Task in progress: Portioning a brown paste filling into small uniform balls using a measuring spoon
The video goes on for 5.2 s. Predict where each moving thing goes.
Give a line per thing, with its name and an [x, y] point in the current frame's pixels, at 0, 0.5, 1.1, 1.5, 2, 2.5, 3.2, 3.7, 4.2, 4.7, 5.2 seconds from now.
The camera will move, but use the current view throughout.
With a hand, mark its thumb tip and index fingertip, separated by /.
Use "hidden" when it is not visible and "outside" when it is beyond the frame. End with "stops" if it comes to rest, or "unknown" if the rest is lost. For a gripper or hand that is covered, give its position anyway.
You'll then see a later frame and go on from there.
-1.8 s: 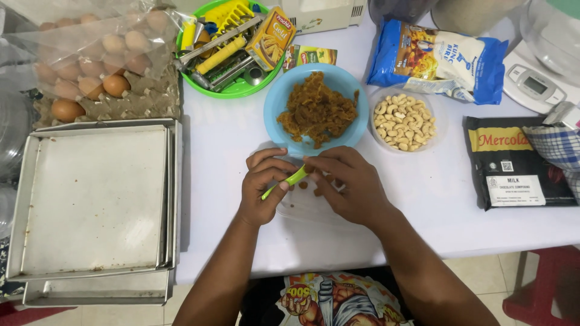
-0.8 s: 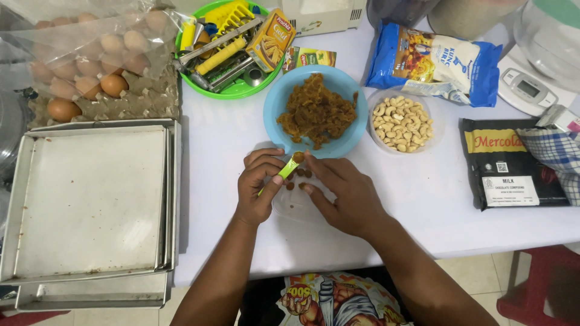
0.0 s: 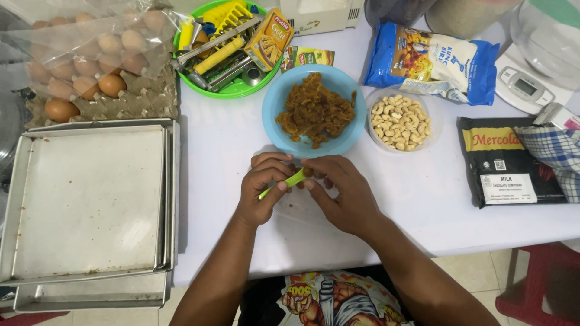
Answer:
right hand: [309, 179]/[303, 158] [307, 182]/[304, 173] [311, 180]/[317, 168] [312, 174]/[317, 170] [318, 176]/[312, 170] [315, 176]/[317, 162] [316, 173]/[314, 164] [315, 179]/[311, 170] [322, 172]/[317, 167] [320, 174]/[322, 166] [321, 174]/[314, 169]

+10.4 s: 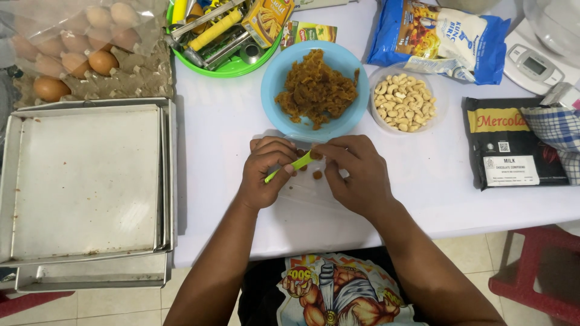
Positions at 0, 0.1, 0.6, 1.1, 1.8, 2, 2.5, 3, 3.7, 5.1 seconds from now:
small brown paste ball: [316, 154] [316, 154] [316, 155] [317, 153] [315, 154] [316, 154] [316, 155] [316, 155] [322, 151] [340, 171]
right hand: [331, 154]/[315, 147] [327, 156]/[319, 144] [323, 158]/[314, 149] [312, 154]/[319, 148] [313, 159]/[320, 144] [314, 157]/[320, 147] [326, 158]/[312, 148] [317, 157]/[314, 150] [323, 151]/[319, 139] [336, 176]/[339, 165]

